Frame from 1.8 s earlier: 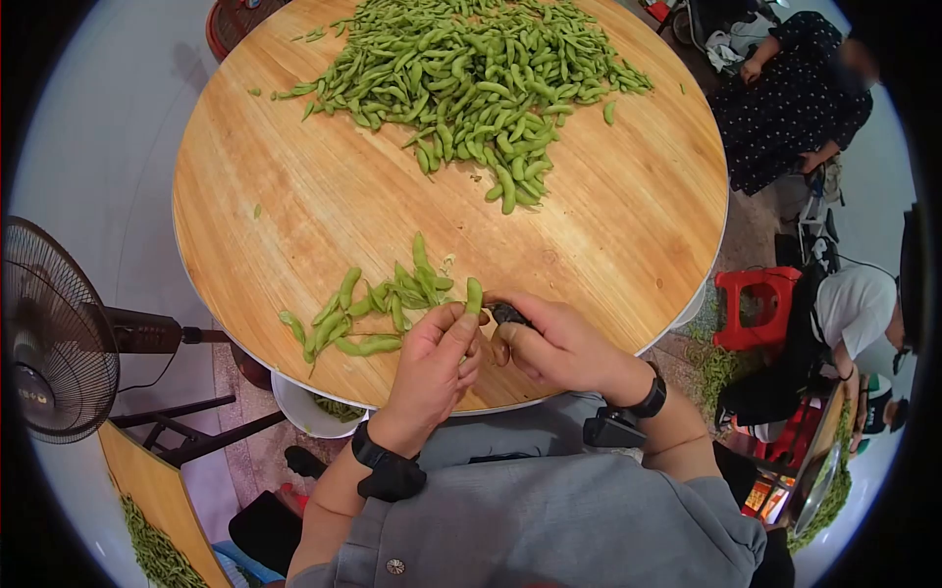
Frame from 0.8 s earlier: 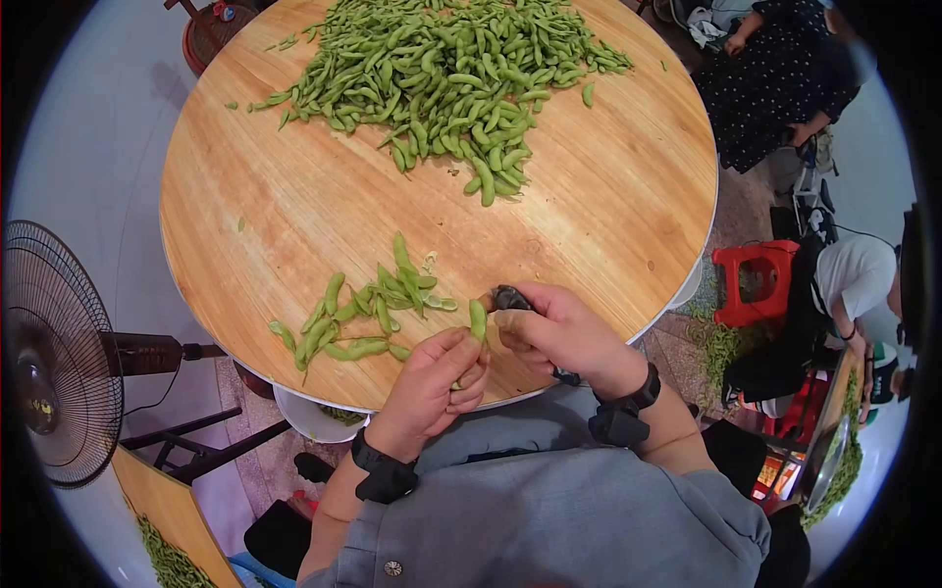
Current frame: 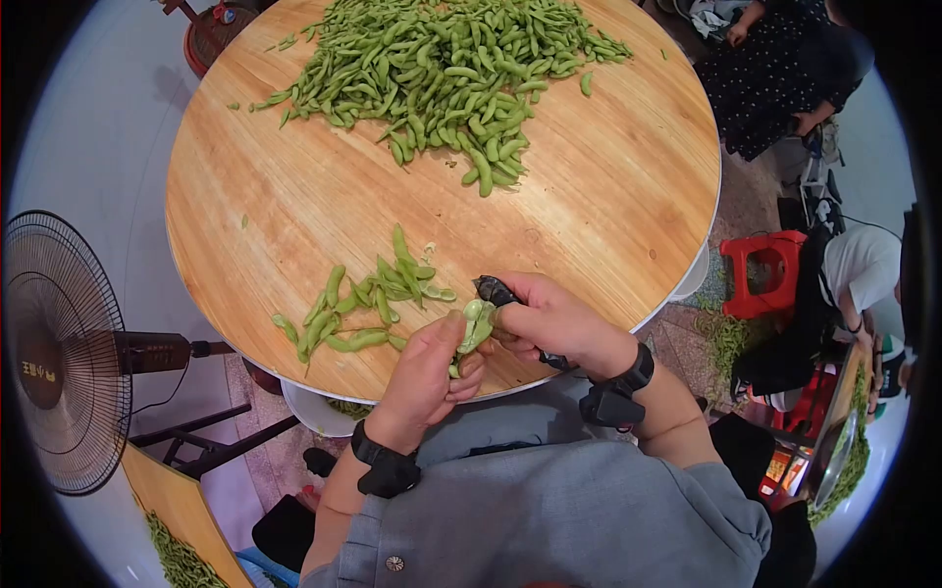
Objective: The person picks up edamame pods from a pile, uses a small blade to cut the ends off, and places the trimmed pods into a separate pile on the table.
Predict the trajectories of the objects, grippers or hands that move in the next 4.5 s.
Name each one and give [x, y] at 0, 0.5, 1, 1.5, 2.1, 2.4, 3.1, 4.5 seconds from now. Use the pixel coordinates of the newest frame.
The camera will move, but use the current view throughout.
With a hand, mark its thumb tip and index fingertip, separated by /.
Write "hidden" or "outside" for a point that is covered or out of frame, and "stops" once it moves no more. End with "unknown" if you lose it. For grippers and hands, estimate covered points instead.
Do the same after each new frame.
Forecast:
small black knife: [497, 293] [487, 291] [479, 285] [492, 279] [486, 301] [457, 253] [509, 180] [410, 278]
green edamame pod: [475, 325] [466, 324] [465, 316] [461, 314] [457, 315] [434, 281] [459, 283] hidden
left hand: [470, 324]/[481, 343] [453, 314]/[467, 336] [451, 307]/[466, 323] [444, 301]/[466, 316] [436, 299]/[457, 326] [414, 369]/[424, 393] [385, 344]/[414, 320] [372, 349]/[387, 339]
right hand: [493, 317]/[484, 321] [471, 320]/[484, 316] [461, 300]/[485, 296] [464, 296]/[481, 281] [459, 320]/[467, 318] [439, 273]/[456, 259] [495, 188]/[515, 187] [408, 296]/[413, 284]

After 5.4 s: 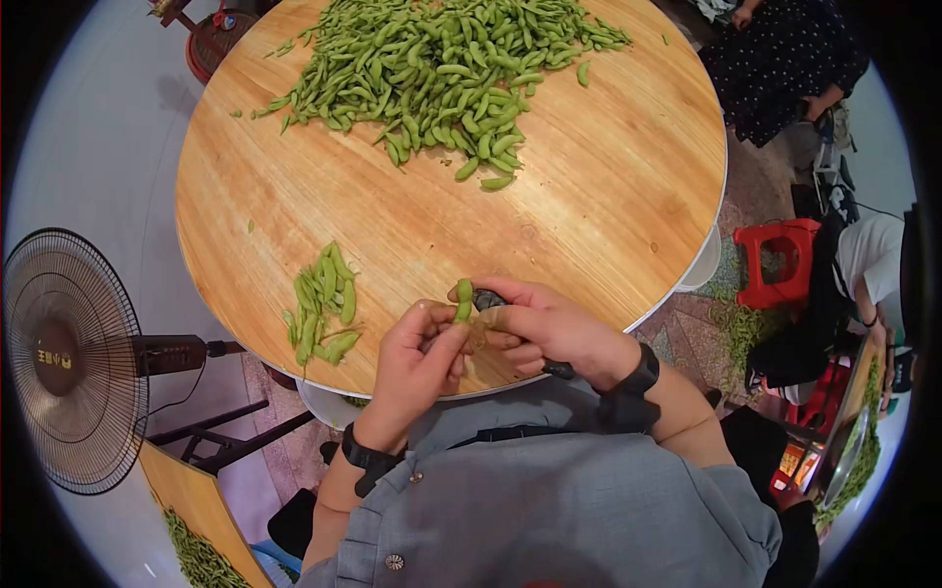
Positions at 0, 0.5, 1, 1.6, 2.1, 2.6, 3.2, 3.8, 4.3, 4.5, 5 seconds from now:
small black knife: [490, 301] [507, 297] [496, 273] [498, 286] [499, 265] [480, 250] [495, 178] [485, 267] [486, 291] stops
green edamame pod: [464, 301] [475, 293] [465, 320] [491, 325] [481, 307] [460, 270] hidden hidden hidden hidden hidden
short green edamame pod: [497, 182] [497, 182] [497, 182] [497, 182] [497, 182] [497, 182] [488, 183] [460, 285] [457, 291] [457, 290] [460, 298]
left hand: [460, 328]/[458, 319] [476, 311]/[470, 312] [453, 299]/[469, 326] [488, 317]/[497, 342] [476, 314]/[486, 315] [454, 297]/[466, 290] [389, 315]/[400, 304] [459, 294]/[470, 307] [455, 304]/[465, 315] [455, 302]/[463, 314] [451, 314]/[464, 326]
right hand: [494, 318]/[458, 293] [505, 313]/[474, 292] [469, 301]/[485, 301] [493, 314]/[493, 314] [497, 283]/[499, 267] [457, 268]/[465, 250] [483, 192]/[505, 181] [465, 283]/[457, 286] [483, 305]/[457, 272] [483, 307]/[457, 275] [484, 310]/[450, 291]

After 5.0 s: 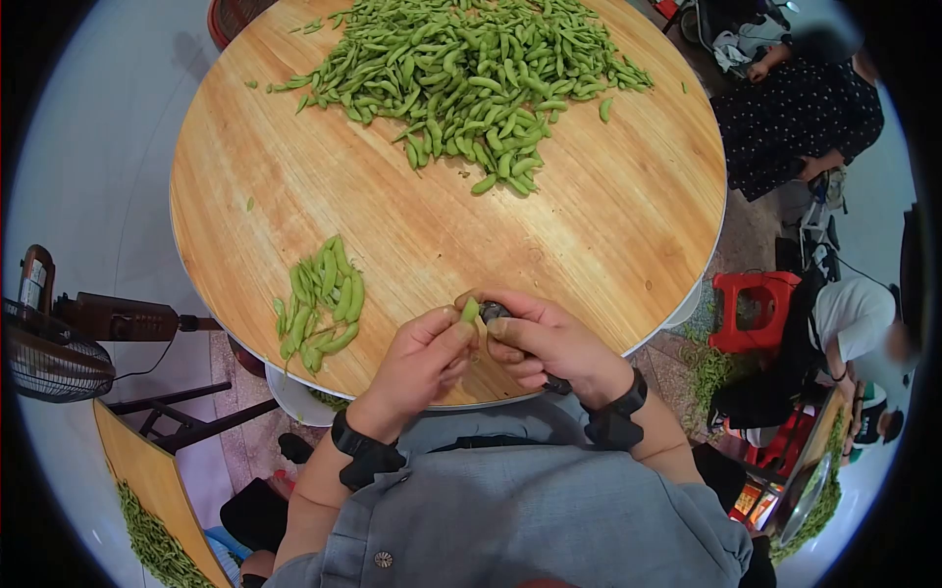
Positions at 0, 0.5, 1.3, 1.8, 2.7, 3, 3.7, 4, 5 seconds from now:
small black knife: [496, 313] [508, 306] [526, 215] [545, 180] [546, 236] [549, 267] [515, 313] [511, 319] [520, 294]
short green edamame pod: [469, 312] [473, 334] [442, 285] stops
green edamame pod: hidden hidden hidden hidden [497, 257] [505, 291] [479, 297] [480, 303] [493, 332]
left hand: [462, 326]/[472, 340] [490, 343]/[481, 346] [413, 320]/[429, 295] [452, 306]/[467, 305] [465, 313]/[480, 309] [474, 310]/[492, 312] [472, 308]/[479, 310] [474, 317]/[479, 320] [479, 330]/[491, 347]
right hand: [497, 327]/[463, 304] [490, 325]/[486, 329] [505, 225]/[524, 219] [530, 189]/[548, 181] [524, 242]/[526, 236] [525, 276]/[515, 271] [520, 330]/[496, 312] [511, 335]/[488, 302] [499, 308]/[499, 318]

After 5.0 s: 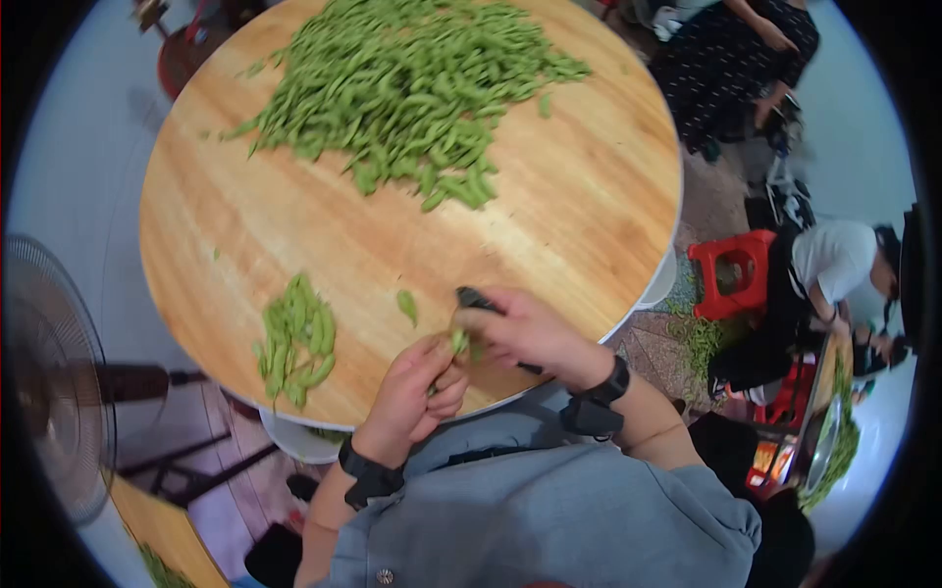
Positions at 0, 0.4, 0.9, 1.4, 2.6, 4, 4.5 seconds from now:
small black knife: [478, 301] [476, 314] [460, 314] [470, 301] [467, 312] [482, 278] [470, 304]
green edamame pod: [458, 343] [454, 366] [449, 368] [444, 346] [449, 350] hidden hidden
curved green edamame pod: [466, 339] [466, 339] [466, 339] [466, 339] [466, 339] [466, 339] [446, 336]
left hand: [445, 342]/[459, 357] [450, 342]/[458, 363] [447, 341]/[450, 353] [432, 331]/[446, 340] [444, 339]/[448, 357] [402, 348]/[419, 336] [393, 333]/[413, 338]
right hand: [460, 318]/[462, 328] [453, 335]/[459, 342] [449, 339]/[438, 334] [451, 314]/[463, 315] [451, 331]/[453, 340] [467, 300]/[487, 290] [445, 332]/[449, 330]

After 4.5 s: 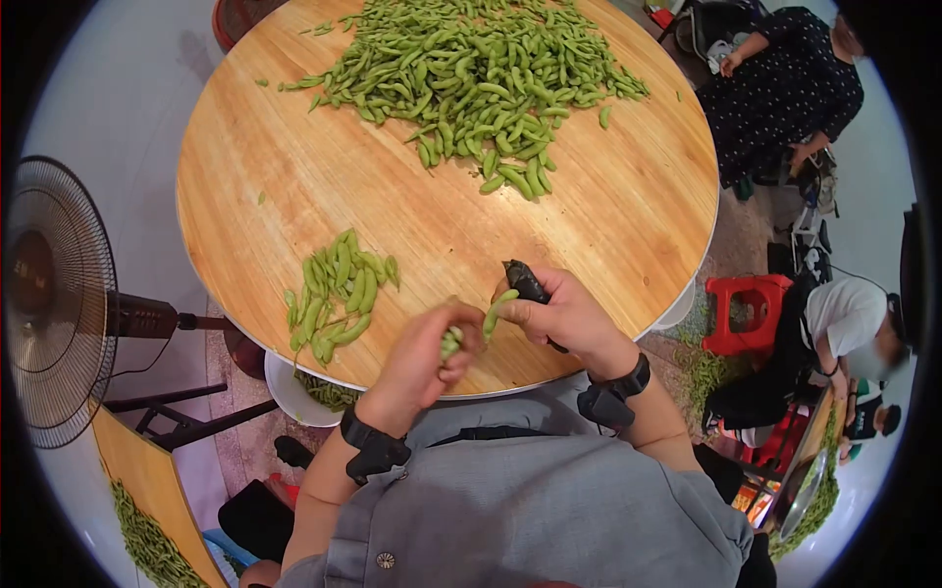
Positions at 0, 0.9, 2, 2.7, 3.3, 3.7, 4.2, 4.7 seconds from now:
small black knife: [525, 284] [518, 303] [531, 281] [529, 296] [521, 295] [523, 291] [521, 289] [536, 277]
curved green edamame pod: [497, 310] [487, 289] [503, 300] [505, 322] [501, 345] [500, 346] [497, 331] [505, 296]
handful of shelled beans: [450, 343] hidden hidden [485, 353] hidden hidden hidden hidden
left hand: [442, 301]/[460, 309] [481, 301]/[487, 313] [489, 305]/[501, 323] [497, 312]/[509, 348] [528, 321]/[518, 336] [523, 323]/[522, 325] [495, 301]/[500, 315] [493, 306]/[498, 318]
right hand: [499, 307]/[500, 306] [517, 319]/[490, 292] [520, 299]/[517, 303] [524, 319]/[515, 318] [505, 303]/[497, 318] [508, 299]/[503, 317] [503, 295]/[507, 313] [514, 287]/[517, 298]

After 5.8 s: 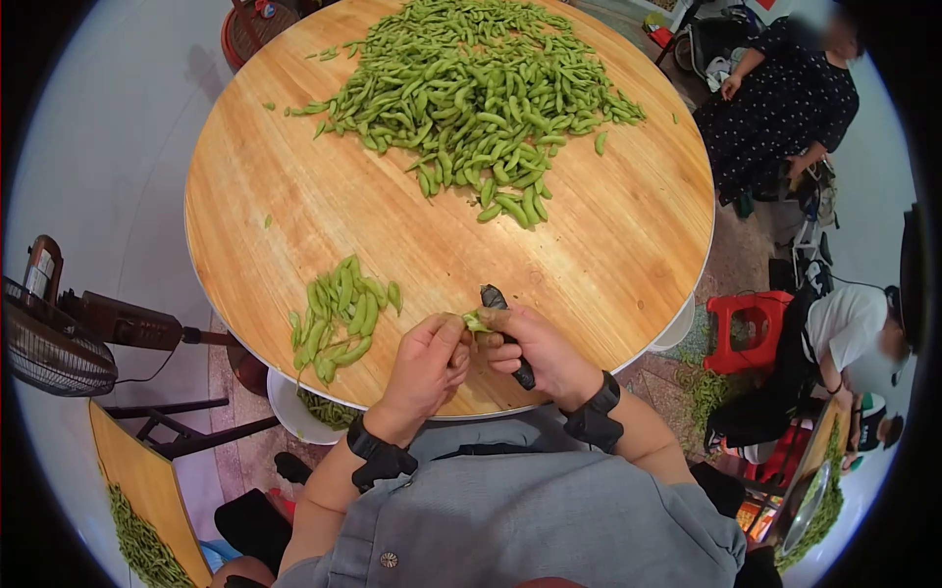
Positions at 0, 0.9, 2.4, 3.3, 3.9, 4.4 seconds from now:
small black knife: [495, 303] [502, 229] [507, 333] [520, 345] [477, 346] [438, 257]
curved green edamame pod: [475, 322] [393, 308] stops
green edamame pod: hidden hidden [483, 333] [501, 364] [452, 346] [412, 290]
handful of shelled beans: hidden [436, 370] hidden hidden [444, 380] [418, 380]
left hand: [453, 317]/[464, 338] [440, 325]/[461, 332] [468, 342]/[479, 362] [505, 372]/[502, 391] [450, 328]/[467, 331] [428, 356]/[440, 343]
right hand: [486, 312]/[485, 322] [498, 236]/[509, 229] [508, 348]/[478, 330] [514, 367]/[510, 365] [468, 354]/[472, 324] [421, 274]/[428, 276]

